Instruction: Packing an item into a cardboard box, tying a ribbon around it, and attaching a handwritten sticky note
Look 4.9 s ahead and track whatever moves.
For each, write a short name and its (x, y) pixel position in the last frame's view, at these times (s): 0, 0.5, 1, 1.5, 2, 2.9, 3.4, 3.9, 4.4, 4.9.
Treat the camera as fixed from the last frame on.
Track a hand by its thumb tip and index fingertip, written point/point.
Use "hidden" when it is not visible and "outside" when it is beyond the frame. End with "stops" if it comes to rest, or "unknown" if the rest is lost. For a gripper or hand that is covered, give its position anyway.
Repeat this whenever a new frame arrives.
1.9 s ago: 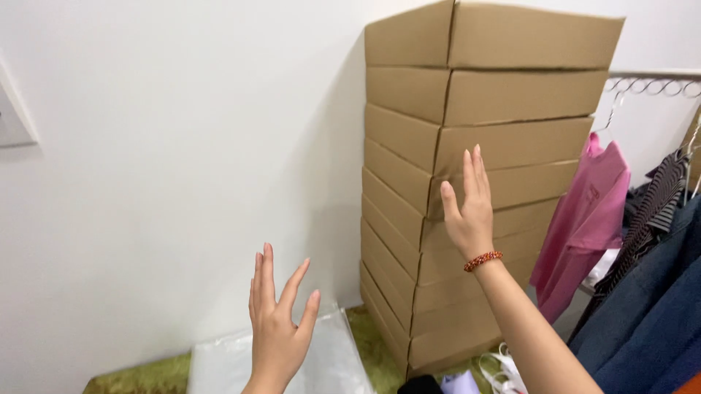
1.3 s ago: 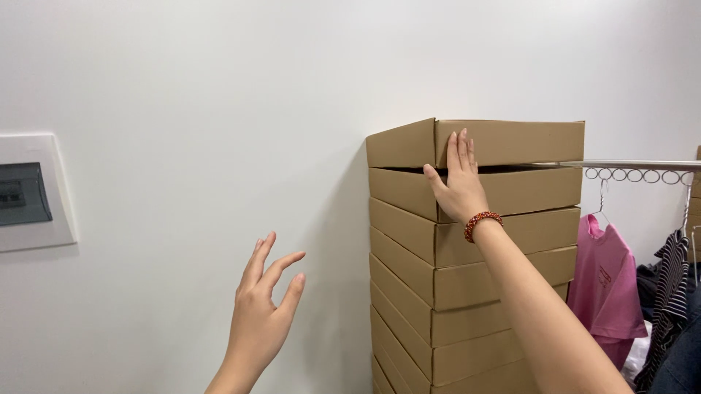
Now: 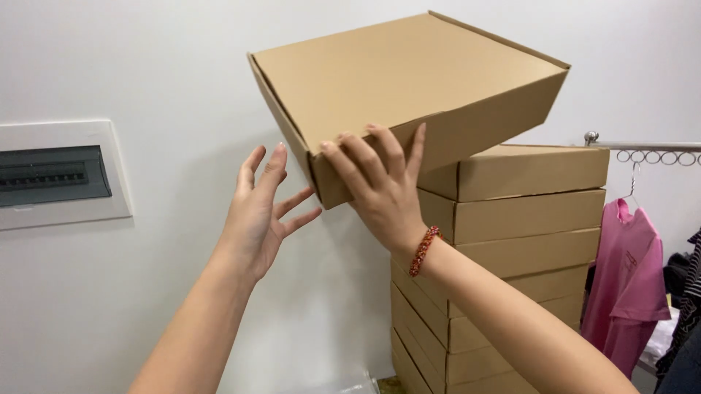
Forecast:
brown cardboard mailer box: (407, 98) (313, 194) (327, 366) outside outside outside outside stops
left hand: (284, 141)/(262, 151) (214, 266)/(203, 256) outside outside outside outside outside outside outside outside
right hand: (340, 175)/(323, 144) (268, 282)/(234, 277) outside outside outside (335, 336)/(303, 305) outside outside outside outside

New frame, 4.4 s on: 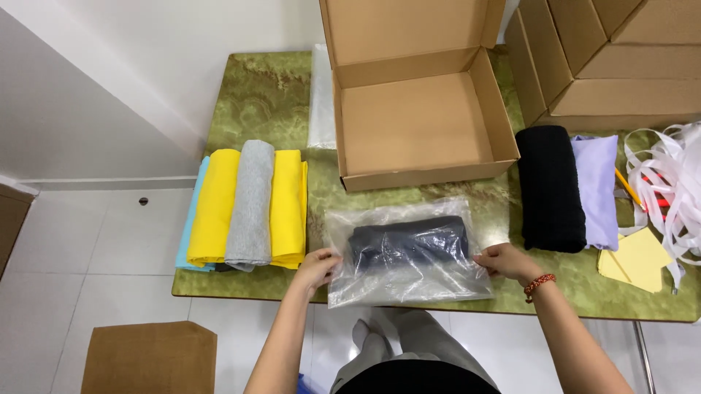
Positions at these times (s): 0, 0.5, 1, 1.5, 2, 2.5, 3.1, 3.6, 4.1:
brown cardboard mailer box: (418, 104) (418, 104) (418, 104) (418, 104) (418, 104) (414, 80) (430, 116) (423, 126) (423, 129)
dark rolled garment in clear plastic bag: (407, 250) (407, 253) (423, 214) (427, 128) (414, 151) (413, 154) (413, 154) hidden hidden
left hand: (344, 260)/(339, 253) (342, 251)/(342, 254) (345, 207)/(343, 209) (364, 114)/(363, 119) (355, 130)/(353, 129) (352, 123)/(352, 111) (317, 151)/(322, 141) (320, 169)/(325, 166) (349, 168)/(337, 169)
right hand: (477, 258)/(479, 267) (468, 245)/(470, 247) (503, 198)/(506, 196) (506, 95)/(508, 80) (478, 98)/(478, 85) (480, 22)/outside (555, 46)/(591, 8) (528, 182)/(514, 156) (512, 182)/(505, 155)

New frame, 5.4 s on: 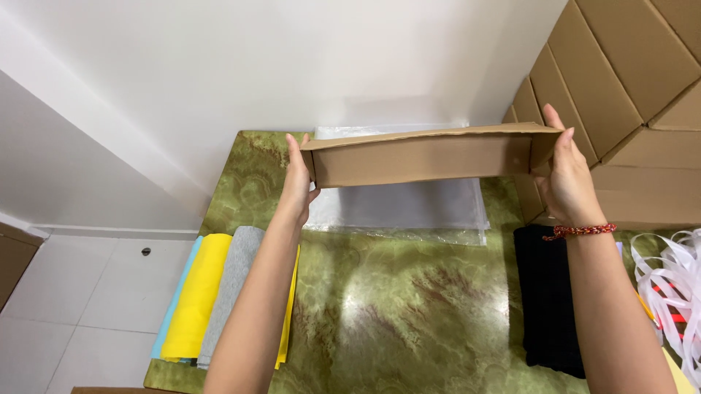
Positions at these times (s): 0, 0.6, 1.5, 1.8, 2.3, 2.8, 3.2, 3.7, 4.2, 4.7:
brown cardboard mailer box: (427, 155) (426, 154) (413, 204) (411, 199) (413, 260) (416, 287) stops
white ribbon strip: hidden hidden hidden hidden hidden hidden hidden hidden outside (608, 324)
left hand: (287, 136)/(306, 134) (324, 170)/(309, 154) (324, 219)/(326, 243) (331, 224)/(327, 241) (317, 299)/(316, 308) (352, 333)/(330, 306) (526, 342)/(526, 330) (668, 326)/(676, 323) (671, 291)/(655, 290) (540, 247)/(547, 234)
right hand: (570, 126)/(546, 107) (521, 162)/(553, 121) (496, 227)/(512, 239) (494, 231)/(502, 237) (512, 322)/(512, 314) (530, 363)/(528, 345) (695, 372)/(690, 357) outside (670, 347)/(668, 321) (526, 350)/(526, 317)

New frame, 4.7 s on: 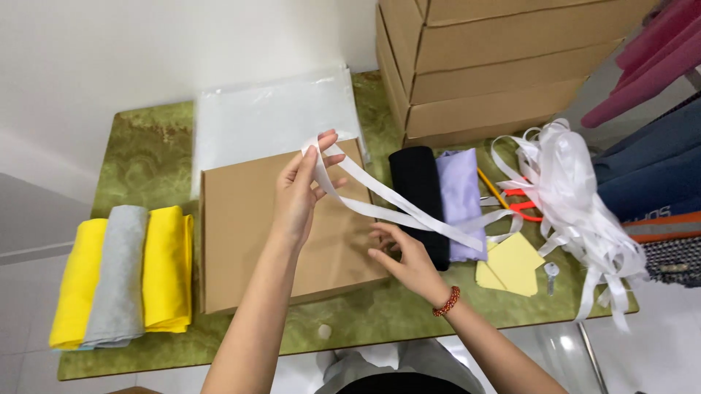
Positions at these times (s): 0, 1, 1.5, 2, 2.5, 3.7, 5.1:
white ribbon strip: (389, 205) (72, 288) (157, 243) (229, 219) (254, 233) (292, 185) (355, 141)
left hand: (314, 147)/(333, 138) (19, 263)/(44, 237) (56, 227)/(80, 207) (70, 168)/(94, 159) (161, 127)/(182, 122) (184, 132)/(177, 114) (263, 121)/(267, 130)
right hand: (370, 252)/(372, 225) (84, 291)/(83, 287) (218, 253)/(222, 264) (363, 275)/(369, 283) (350, 263)/(362, 287) (377, 217)/(379, 202) (397, 162)/(401, 168)

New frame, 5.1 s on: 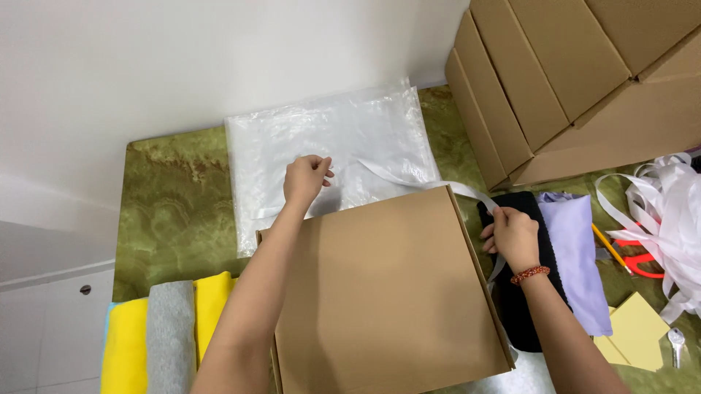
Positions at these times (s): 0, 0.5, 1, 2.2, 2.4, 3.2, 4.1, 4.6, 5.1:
brown cardboard mailer box: (378, 298) (378, 299) (382, 328) (380, 336) (375, 339) (384, 299) (369, 345) stops
white ribbon strip: (444, 185) (484, 276) (459, 255) (264, 231) (260, 233) (259, 235) (493, 369) (474, 380) (377, 304)
left hand: (328, 162)/(331, 172) (314, 206)/(299, 224) (335, 264)/(311, 252) (288, 242)/(265, 244) (294, 262)/(273, 273) (266, 261)/(265, 281) (268, 256)/(257, 254) (298, 243)/(271, 255) (310, 294)/(305, 288)
right hand: (494, 210)/(493, 213) (488, 285)/(489, 289) (487, 317)/(471, 334) (503, 332)/(493, 332) (506, 340)/(493, 340) (480, 267)/(469, 264) (521, 380)/outside (461, 388)/outside (332, 300)/(325, 275)

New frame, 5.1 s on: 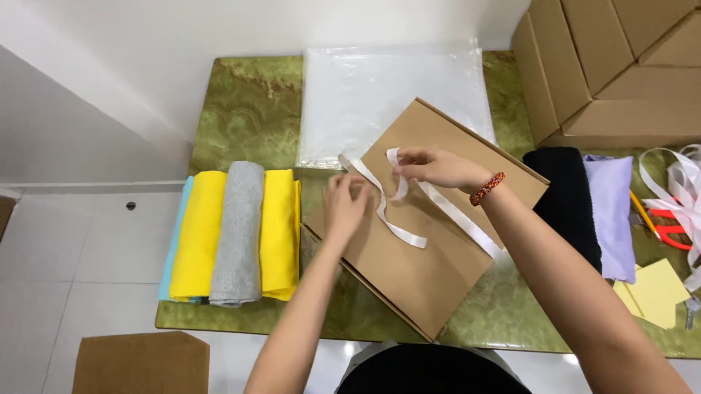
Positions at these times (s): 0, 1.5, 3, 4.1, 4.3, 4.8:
brown cardboard mailer box: (425, 219) (427, 207) (421, 247) stops
white ribbon strip: (429, 197) (392, 186) (415, 215) (408, 236) stops
left hand: (369, 187)/(363, 183) (366, 174)/(353, 178) (404, 217)/(403, 217) (421, 261)/(414, 261) (413, 251)/(406, 248) (396, 229)/(401, 239)
right hand: (399, 173)/(391, 162) (403, 174)/(410, 161) (399, 180)/(398, 176) (376, 195)/(378, 189) (372, 198)/(373, 193) (368, 204)/(368, 196)

